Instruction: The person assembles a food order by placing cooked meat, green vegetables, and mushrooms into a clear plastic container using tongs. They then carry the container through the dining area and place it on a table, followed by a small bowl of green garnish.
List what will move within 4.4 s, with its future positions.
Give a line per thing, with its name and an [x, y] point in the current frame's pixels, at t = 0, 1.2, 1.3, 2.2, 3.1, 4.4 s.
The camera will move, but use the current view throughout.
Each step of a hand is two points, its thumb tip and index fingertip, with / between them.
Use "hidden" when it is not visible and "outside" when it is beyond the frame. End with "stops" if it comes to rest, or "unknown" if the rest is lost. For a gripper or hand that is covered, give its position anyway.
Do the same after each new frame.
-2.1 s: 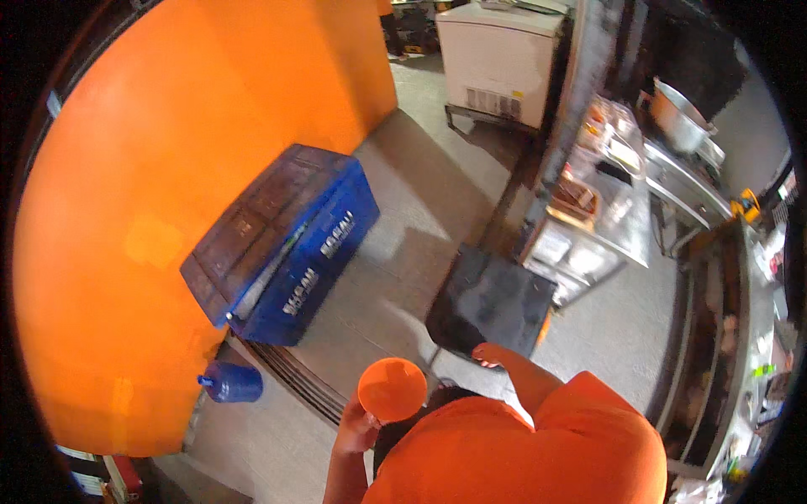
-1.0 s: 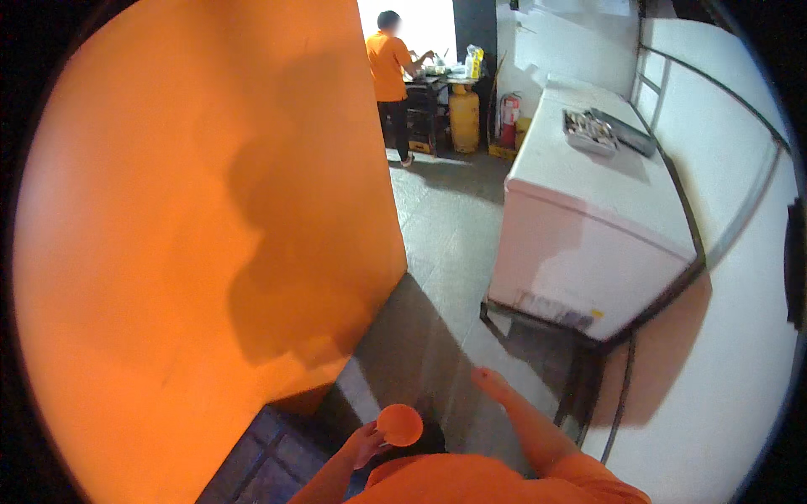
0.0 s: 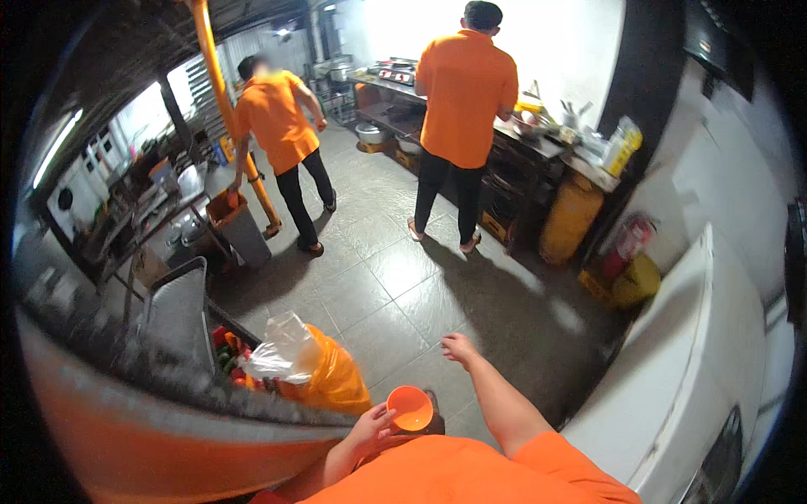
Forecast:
small orange bowl: [410, 408] [283, 242] [271, 249] [128, 282] [88, 338] [75, 410]
handful of chopped green garnish: hidden hidden hidden hidden [99, 459] [75, 409]
left hand: [393, 408]/[398, 401] [280, 246]/[281, 251] [268, 251]/[271, 258] [127, 283]/[129, 295] [81, 322]/[91, 339] [72, 406]/[78, 413]
right hand: [446, 340]/[445, 340] [310, 224]/[311, 227] [310, 228]/[312, 231] [92, 305]/[91, 311] [94, 456]/[98, 465] [88, 444]/[92, 450]

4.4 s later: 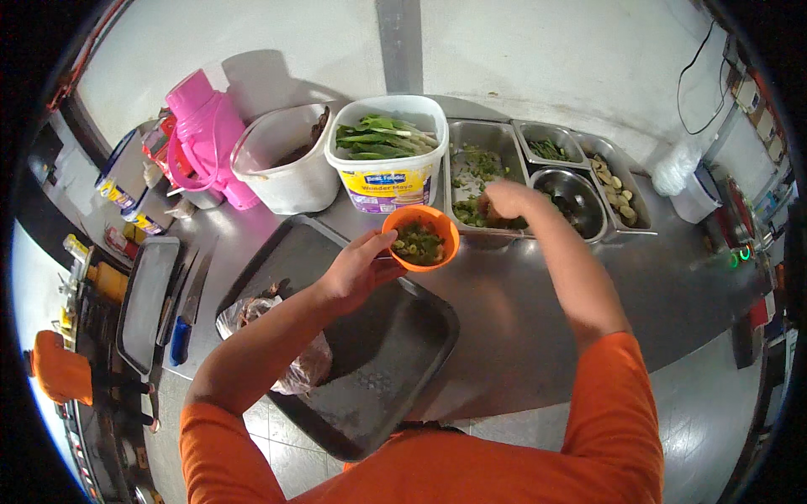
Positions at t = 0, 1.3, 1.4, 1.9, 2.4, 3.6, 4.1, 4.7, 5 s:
small orange bowl: [420, 238] [111, 432] [107, 425] [99, 361] [107, 269] [256, 142] [385, 86] [490, 70] [513, 59]
handful of chopped green garnish: [419, 243] [166, 419] [153, 417] [125, 371] [127, 284] [264, 167] [388, 113] [489, 91] [514, 76]
left hand: [390, 231]/[402, 236] [112, 435]/[117, 425] [108, 432]/[112, 423] [96, 370]/[101, 366] [102, 275]/[109, 273] [253, 139]/[259, 143] [382, 83]/[387, 88] [486, 66]/[489, 71] [506, 56]/[509, 60]
right hand: [492, 217]/[483, 210] [97, 432]/[98, 431] [95, 424]/[97, 423] [81, 328]/[83, 328] [177, 298]/[180, 299] [300, 181]/[303, 184] [411, 130]/[409, 132] [524, 95]/[523, 99] [547, 101]/[545, 103]

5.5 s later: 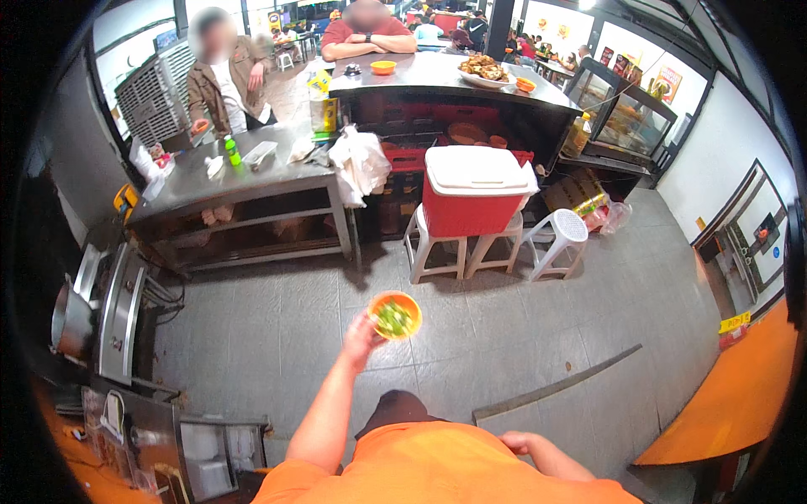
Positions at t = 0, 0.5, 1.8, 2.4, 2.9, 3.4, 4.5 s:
small orange bowl: [395, 316] [347, 60] hidden [357, 61] [357, 61] hidden hidden
handful of chopped green garnish: [393, 319] [337, 75] hidden [338, 80] hidden hidden hidden
small orange bowl: hidden hidden hidden hidden hidden [484, 129] [426, 125]
left hand: [376, 316]/[381, 308] [337, 63]/[335, 66] [413, 259]/[413, 266] [379, 240]/[378, 245] [395, 234]/[394, 239] [412, 132]/[410, 131] [371, 125]/[369, 125]
right hand: [490, 442]/[485, 450] [469, 292]/[468, 298] [496, 146]/[496, 148] [499, 158]/[499, 161] [505, 148]/[504, 150] [492, 128]/[489, 132] [435, 123]/[433, 127]

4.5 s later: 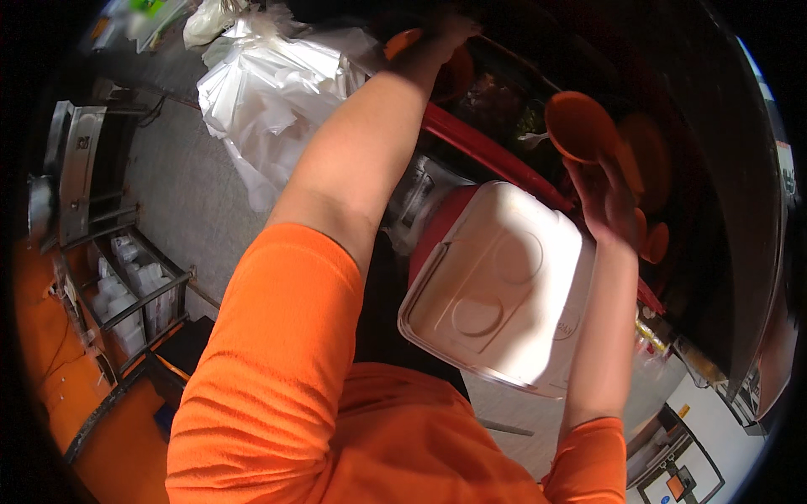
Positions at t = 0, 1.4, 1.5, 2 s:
small orange bowl: [581, 127] [548, 92] [549, 92] [546, 72]
left hand: [459, 1]/outside [446, 26]/[449, 18] [444, 24]/[446, 16] [479, 22]/[484, 17]
right hand: [601, 153]/[592, 144] [566, 108]/[561, 99] [568, 110]/[563, 104] [567, 90]/[561, 78]

